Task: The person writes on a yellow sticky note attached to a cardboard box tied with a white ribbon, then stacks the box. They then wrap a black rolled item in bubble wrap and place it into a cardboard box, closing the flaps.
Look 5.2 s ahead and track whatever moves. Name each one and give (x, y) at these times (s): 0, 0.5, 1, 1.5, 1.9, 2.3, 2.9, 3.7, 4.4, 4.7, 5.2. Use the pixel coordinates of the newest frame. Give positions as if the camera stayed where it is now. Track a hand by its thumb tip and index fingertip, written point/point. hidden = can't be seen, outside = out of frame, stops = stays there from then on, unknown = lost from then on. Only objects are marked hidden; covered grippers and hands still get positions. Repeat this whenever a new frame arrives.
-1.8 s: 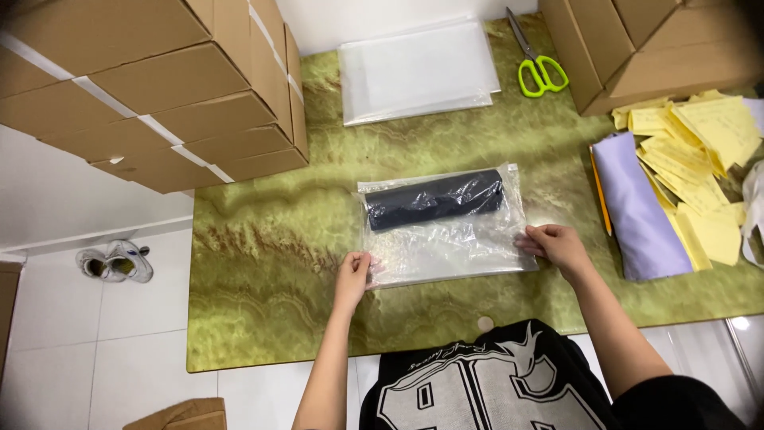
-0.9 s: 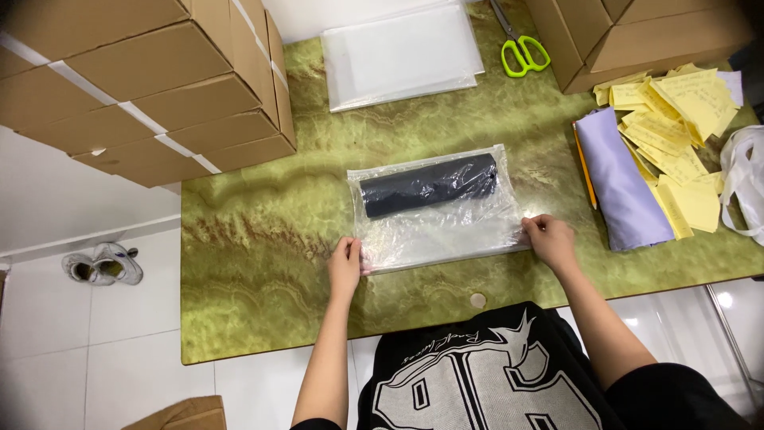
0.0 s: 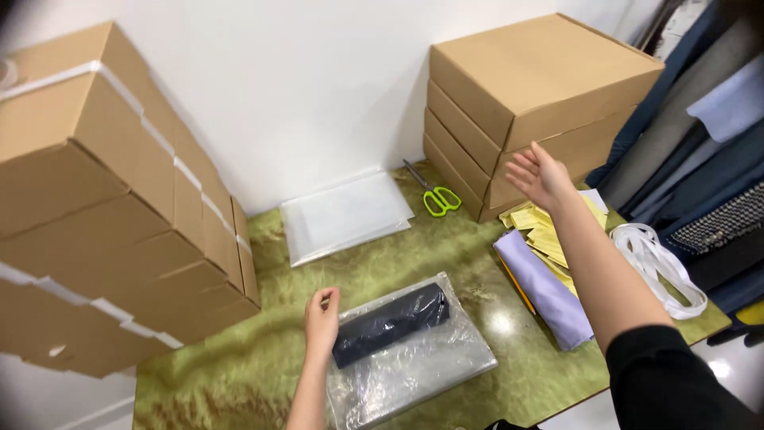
black roll in clear plastic bag: (406, 346) (406, 346) (406, 346) (406, 346) (406, 346) (406, 346) (406, 346) (406, 346) (418, 363) (421, 364) (447, 391)
brown cardboard mailer box: (543, 74) (547, 72) (533, 76) (390, 150) (381, 229) (399, 261) (379, 238) (346, 200) (378, 255) stops
left hand: (335, 292)/(338, 292) (362, 222)/(371, 224) (365, 217)/(372, 218) (352, 233)/(308, 228) (293, 292)/(286, 288) (320, 286)/(326, 294) (304, 288)/(310, 296) (313, 343)/(310, 339) (355, 381)/(333, 370) (355, 399)/(332, 382) (370, 396)/(356, 394)
right hand: (533, 142)/(522, 151) (550, 109)/(537, 144) (512, 105)/(516, 128) (381, 242)/(406, 235) (438, 264)/(433, 274) (457, 284)/(458, 297) (413, 178)/(411, 187) (394, 177)/(389, 180) (475, 324)/(480, 315) (484, 345)/(490, 345) (518, 369)/(521, 366)

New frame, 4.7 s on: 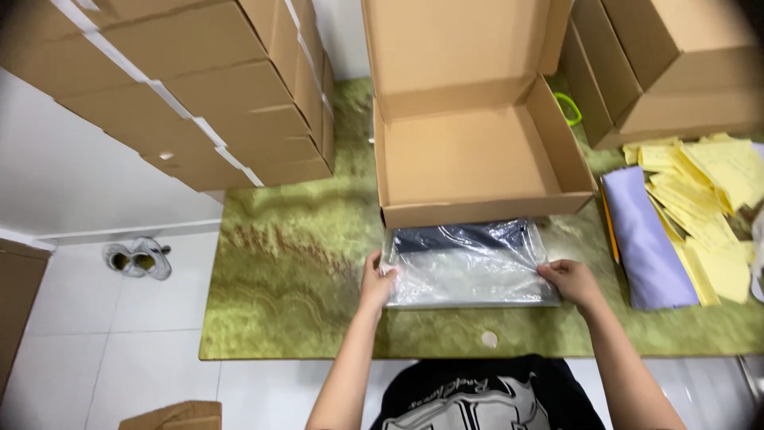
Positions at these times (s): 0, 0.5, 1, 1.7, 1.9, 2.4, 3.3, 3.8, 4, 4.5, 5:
black roll in clear plastic bag: (468, 262) (485, 291) (489, 293) (507, 230) (493, 187) (474, 168) (459, 202) stops
brown cardboard mailer box: (468, 119) (468, 119) (468, 119) (468, 119) (468, 119) (468, 119) (468, 119) (468, 119) (468, 119) (443, 55) (465, 120)
left hand: (398, 269)/(381, 249) (412, 270)/(399, 266) (421, 257)/(412, 264) (439, 193)/(428, 194) (423, 148)/(416, 156) (414, 127)/(407, 139) (402, 159)/(397, 161) (386, 129)/(389, 118) (381, 163)/(383, 149) (366, 193)/(371, 174) (365, 185)/(354, 172)
right hand: (539, 268)/(545, 270) (567, 299)/(571, 299) (555, 258)/(554, 270) (597, 191)/(593, 196) (574, 138)/(572, 143) (515, 116)/(525, 126) (504, 147)/(514, 146) (547, 83)/(551, 71) (548, 50)/(552, 36) (551, 67)/(556, 52) (563, 142)/(558, 140)

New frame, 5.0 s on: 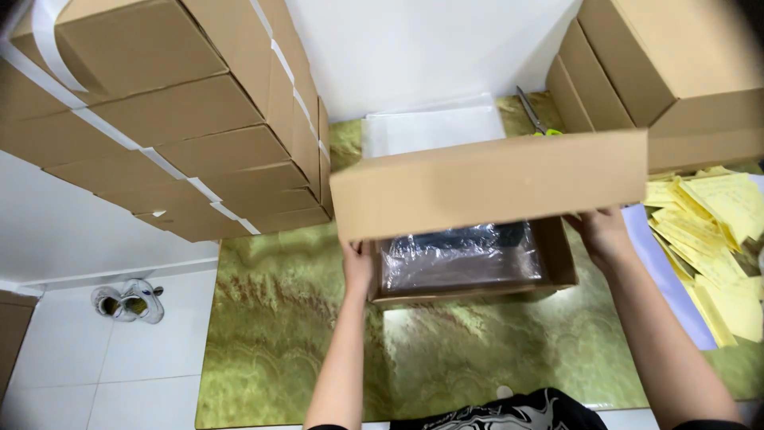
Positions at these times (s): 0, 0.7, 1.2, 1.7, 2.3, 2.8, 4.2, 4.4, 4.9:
brown cardboard mailer box: (477, 209) (469, 255) (464, 254) (465, 248) (464, 246) (469, 227) (477, 177) (476, 174) (463, 150)
left hand: (366, 242)/(354, 229) (341, 276)/(346, 257) (364, 288)/(365, 272) (374, 291)/(361, 276) (365, 265)/(363, 256) (340, 254)/(355, 242) (317, 201)/(323, 175) (323, 192)/(327, 167) (340, 192)/(325, 175)
right hand: (568, 197)/(563, 195) (585, 310)/(617, 261) (592, 334)/(573, 284) (562, 343)/(570, 282) (575, 244)/(556, 246) (625, 234)/(584, 230) (643, 150)/(610, 130) (644, 149)/(609, 127) (589, 153)/(605, 127)

